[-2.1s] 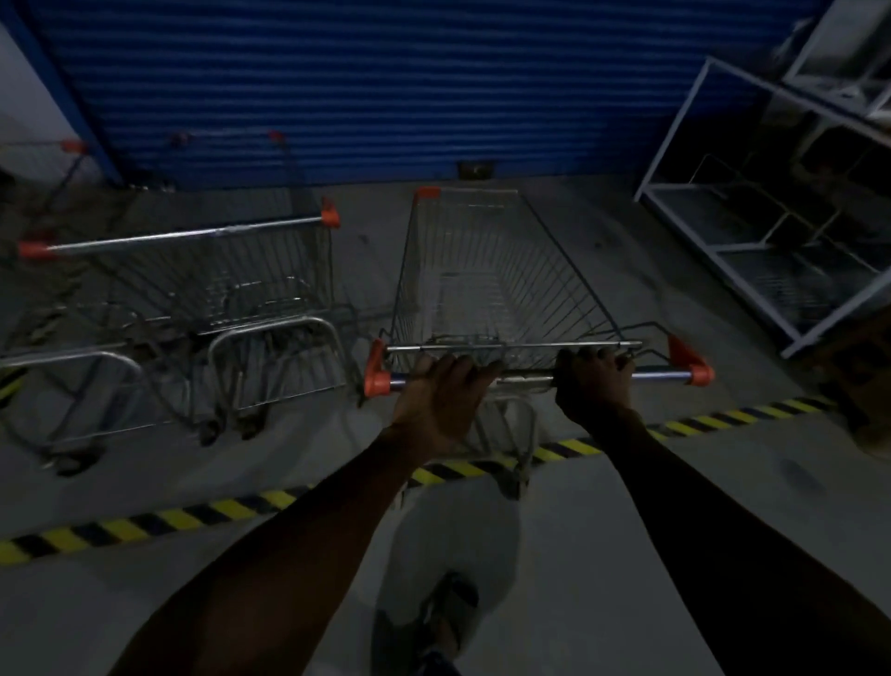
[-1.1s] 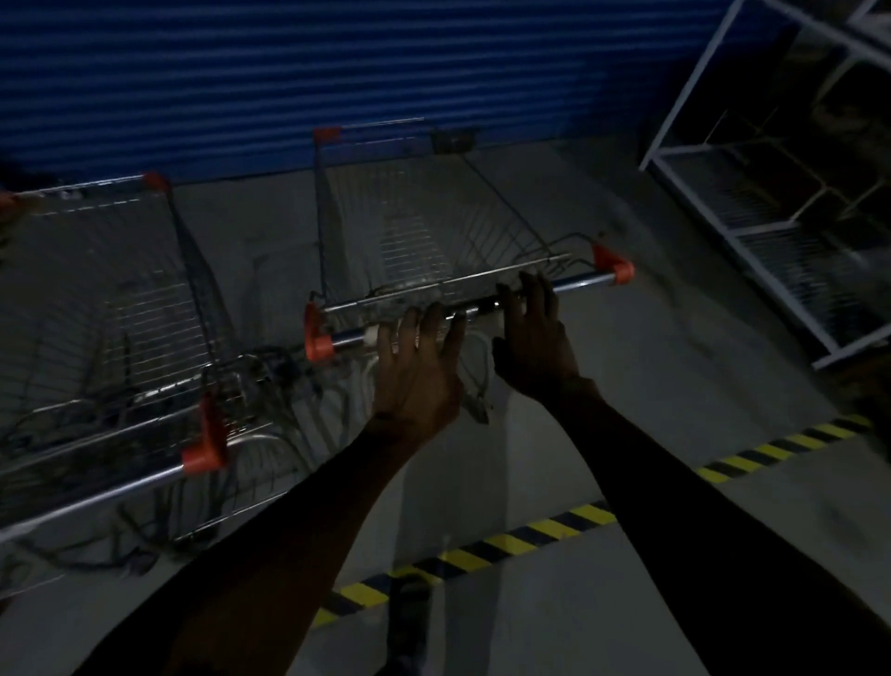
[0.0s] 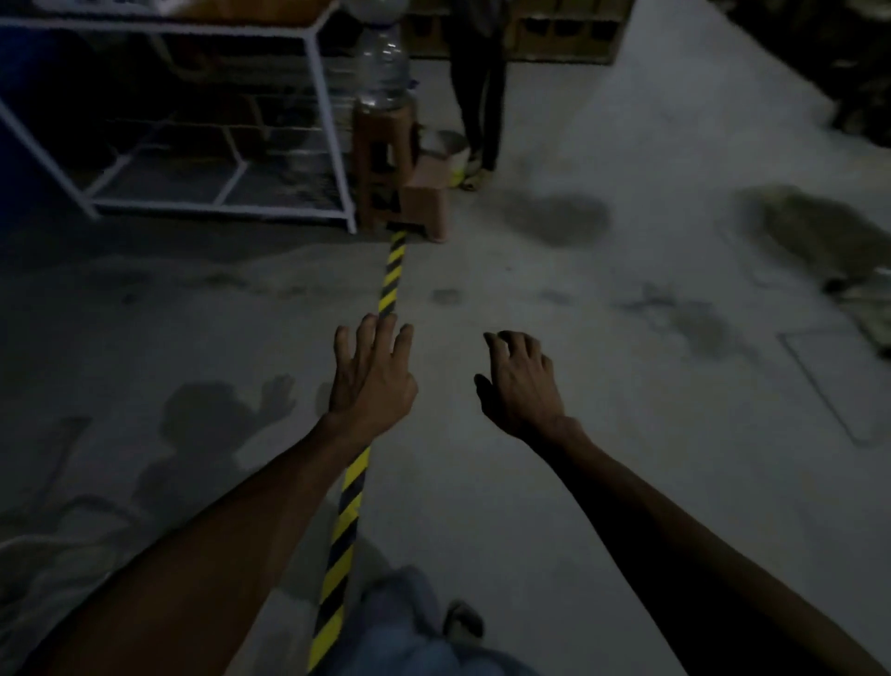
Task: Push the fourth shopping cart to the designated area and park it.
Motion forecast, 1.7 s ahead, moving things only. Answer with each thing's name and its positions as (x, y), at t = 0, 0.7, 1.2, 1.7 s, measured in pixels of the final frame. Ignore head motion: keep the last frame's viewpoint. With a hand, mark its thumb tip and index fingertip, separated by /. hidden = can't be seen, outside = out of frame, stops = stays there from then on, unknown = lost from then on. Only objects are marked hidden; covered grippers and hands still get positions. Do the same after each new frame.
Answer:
left hand: (403, 385)/(396, 337) (646, 312)/(666, 287) (793, 298)/(819, 282) outside
right hand: (477, 377)/(493, 334) (754, 358)/(797, 349) outside outside

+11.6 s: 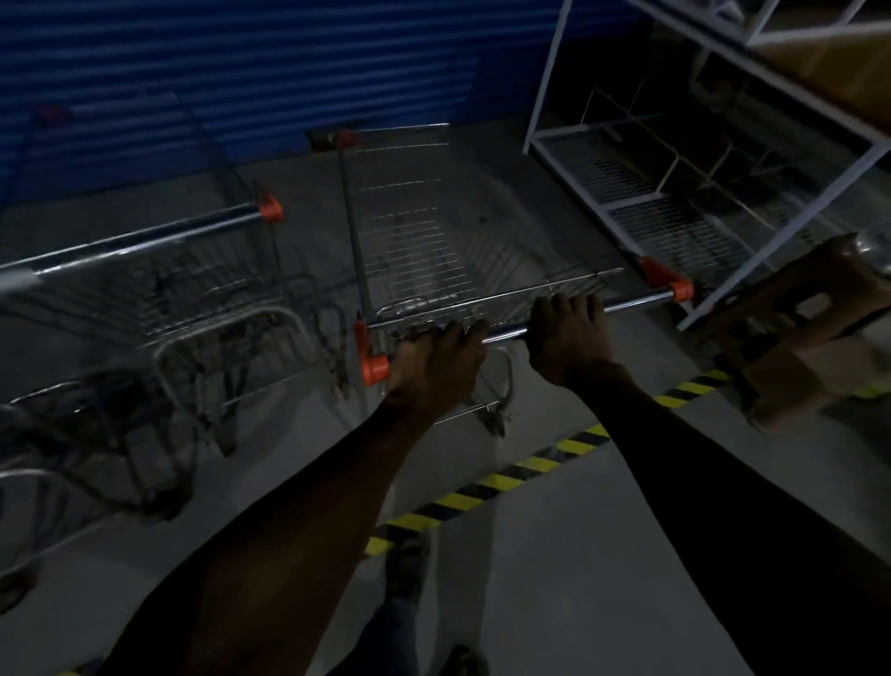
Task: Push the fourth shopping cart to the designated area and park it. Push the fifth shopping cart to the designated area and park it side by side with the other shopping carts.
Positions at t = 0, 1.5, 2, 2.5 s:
metal shopping cart with red handle ends: (448, 272) (562, 455) hidden hidden
left hand: (476, 351)/(474, 329) outside outside unknown
right hand: (535, 338)/(552, 323) outside outside unknown

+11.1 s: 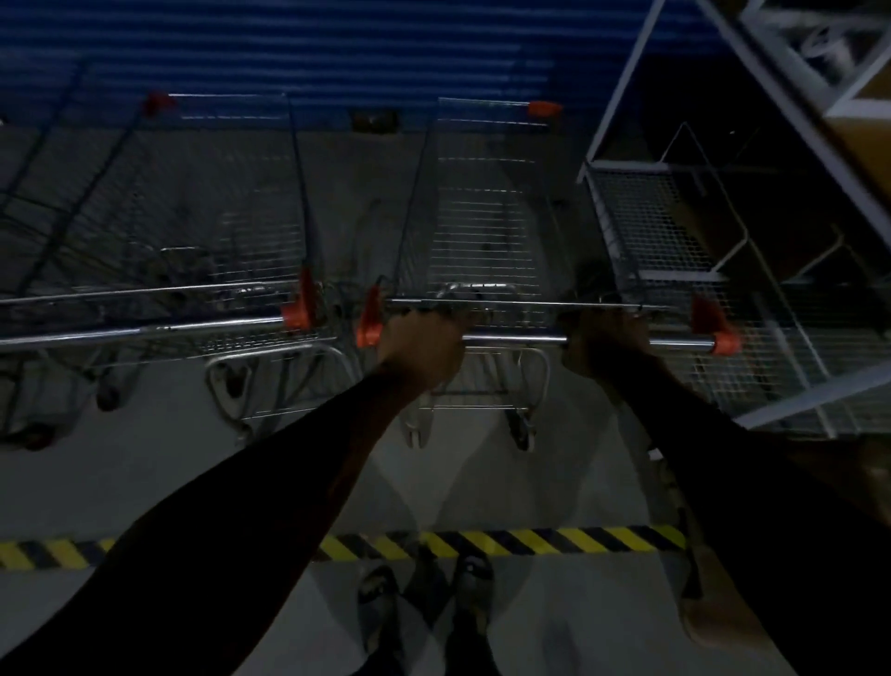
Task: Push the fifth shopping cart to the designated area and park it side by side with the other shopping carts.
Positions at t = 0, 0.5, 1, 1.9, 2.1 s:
metal shopping cart with red handle ends: (494, 265) (505, 260) (498, 275) (470, 287) (473, 296)
left hand: (455, 335)/(461, 307) (441, 339)/(454, 316) (433, 365)/(437, 341) (400, 390)/(408, 365) (404, 401)/(409, 376)
right hand: (564, 347)/(562, 327) (558, 348)/(570, 336) (552, 375)/(566, 360) (529, 396)/(541, 379) (532, 406)/(543, 389)

